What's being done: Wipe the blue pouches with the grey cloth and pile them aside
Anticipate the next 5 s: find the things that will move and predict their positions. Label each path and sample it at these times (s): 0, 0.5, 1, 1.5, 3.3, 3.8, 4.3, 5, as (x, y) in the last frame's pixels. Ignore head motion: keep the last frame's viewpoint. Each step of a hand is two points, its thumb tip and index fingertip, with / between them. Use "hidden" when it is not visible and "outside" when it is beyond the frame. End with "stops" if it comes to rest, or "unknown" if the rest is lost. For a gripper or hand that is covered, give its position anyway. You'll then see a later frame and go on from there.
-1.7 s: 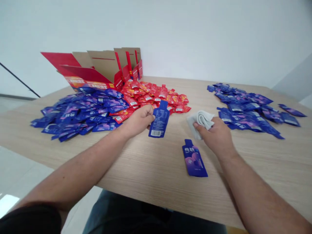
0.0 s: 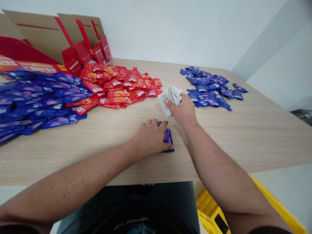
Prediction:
grey cloth: (170, 99) (169, 99) (160, 109) (161, 108) (151, 125) (154, 124) (155, 127) (161, 108)
blue pouch: (167, 138) (151, 140) (147, 129) (150, 128) hidden (147, 121) (146, 122) (149, 131)
left hand: (173, 146)/(167, 123) (159, 135)/(160, 123) (149, 115)/(147, 109) (148, 116)/(147, 119) unknown
right hand: (167, 101)/(170, 97) (166, 101)/(170, 98) (156, 106)/(156, 105) (155, 106)/(157, 106) (150, 132)/(151, 128) (152, 132)/(152, 127) (154, 131)/(154, 126) (157, 113)/(160, 109)

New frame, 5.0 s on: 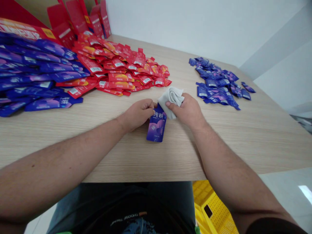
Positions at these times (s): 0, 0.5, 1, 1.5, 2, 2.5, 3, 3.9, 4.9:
grey cloth: (171, 100) (160, 116) (169, 102) (172, 103) (165, 103) (163, 111) (166, 106) (158, 117) (170, 107)
blue pouch: (157, 124) (153, 119) (155, 118) (151, 113) (154, 117) (158, 114) (156, 118) (157, 110) (158, 112)
left hand: (155, 115)/(151, 113) (153, 109)/(148, 107) (152, 109)/(148, 107) (154, 101)/(150, 102) (158, 103)/(153, 104) (156, 104)/(151, 106) (155, 107)/(150, 106) (154, 106)/(150, 105) (153, 104)/(149, 103)
right hand: (166, 104)/(169, 101) (159, 118)/(162, 113) (166, 109)/(168, 104) (168, 102)/(163, 102) (161, 102)/(161, 100) (160, 111)/(164, 107) (163, 109)/(165, 106) (156, 127)/(157, 121) (166, 116)/(166, 112)

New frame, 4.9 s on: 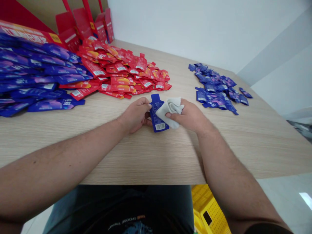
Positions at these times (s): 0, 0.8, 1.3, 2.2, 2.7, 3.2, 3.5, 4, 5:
grey cloth: (170, 110) (185, 100) (179, 103) (161, 112) (155, 115) (156, 118) (156, 118) (156, 117) (146, 102)
blue pouch: (158, 115) (161, 120) (64, 52) hidden hidden hidden hidden hidden hidden
bunch of blue pouches: (215, 101) (215, 101) (215, 101) (215, 101) (215, 101) (211, 100) (208, 102) (203, 115) (179, 142)
blue pouch: (201, 96) (201, 96) (201, 96) (201, 96) (201, 96) (200, 97) (197, 97) (190, 112) (155, 143)
left hand: (154, 107)/(150, 106) (154, 110)/(151, 110) (50, 39)/(48, 43) (138, 107)/(137, 86) (155, 113)/(153, 110) (155, 116)/(155, 113) (155, 115)/(155, 113) (156, 115)/(155, 111) (145, 102)/(142, 97)
right hand: (166, 120)/(166, 115) (179, 100)/(181, 99) (174, 103)/(177, 104) (159, 115)/(159, 111) (167, 111)/(165, 100) (202, 90)/(206, 86) (198, 93)/(201, 90) (189, 105)/(191, 100) unknown

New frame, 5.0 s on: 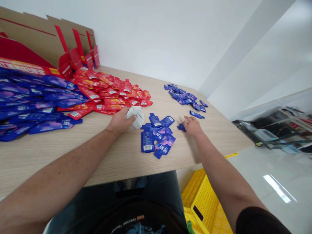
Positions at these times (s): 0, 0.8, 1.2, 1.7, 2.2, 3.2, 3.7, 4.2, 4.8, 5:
grey cloth: (136, 117) (146, 121) (143, 117) (164, 111) (164, 111) (151, 123) (150, 125) (150, 128) (149, 125) (148, 125)
blue pouch: (147, 140) (147, 140) (147, 140) (148, 144) (144, 145) (145, 133) (143, 118) (143, 126) (138, 129) (140, 128)
left hand: (135, 117)/(132, 113) (140, 119)/(140, 115) (136, 116)/(135, 113) (153, 139)/(142, 132) (147, 140)/(144, 130) (146, 124)/(142, 126) (141, 118)/(139, 119) (141, 120)/(139, 121) (144, 119)/(143, 121) (144, 120)/(142, 120)

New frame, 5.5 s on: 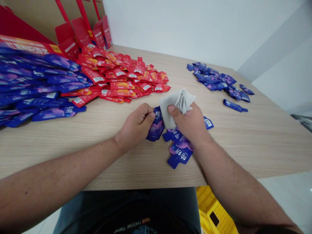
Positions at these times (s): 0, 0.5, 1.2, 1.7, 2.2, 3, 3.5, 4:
grey cloth: (176, 106) (163, 118) (155, 134) (164, 115) (183, 101) (188, 100) (185, 102) (186, 100)
blue pouch: (156, 125) (151, 129) (151, 115) (153, 127) (158, 126) (64, 73) (4, 50) hidden
left hand: (154, 114)/(151, 119) (155, 114)/(150, 117) (149, 108)/(144, 109) (154, 115)/(151, 114) (156, 115)/(152, 116) (51, 63)/(45, 62) outside unknown
right hand: (167, 107)/(169, 105) (157, 121)/(160, 115) (154, 139)/(155, 135) (156, 118)/(160, 112) (176, 104)/(179, 97) (181, 101)/(185, 100) (178, 102)/(180, 103) (179, 102)/(182, 98)

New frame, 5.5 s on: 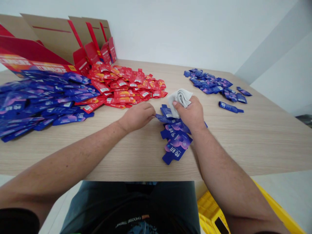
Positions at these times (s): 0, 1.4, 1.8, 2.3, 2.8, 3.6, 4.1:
grey cloth: (179, 101) (160, 117) (160, 120) (158, 123) (162, 117) (167, 111) (166, 111)
blue pouch: (164, 119) (147, 125) (145, 127) (146, 128) (147, 125) stops
left hand: (154, 116)/(153, 117) (148, 113)/(144, 118) (150, 113)/(145, 119) (151, 114)/(146, 119) (150, 112)/(146, 117) (151, 117)/(146, 121) (150, 114)/(146, 118)
right hand: (175, 103)/(177, 95) (156, 121)/(158, 118) (155, 121)/(157, 118) (153, 125)/(156, 120) (156, 118)/(158, 114) (160, 112)/(163, 111) (158, 113)/(161, 110)

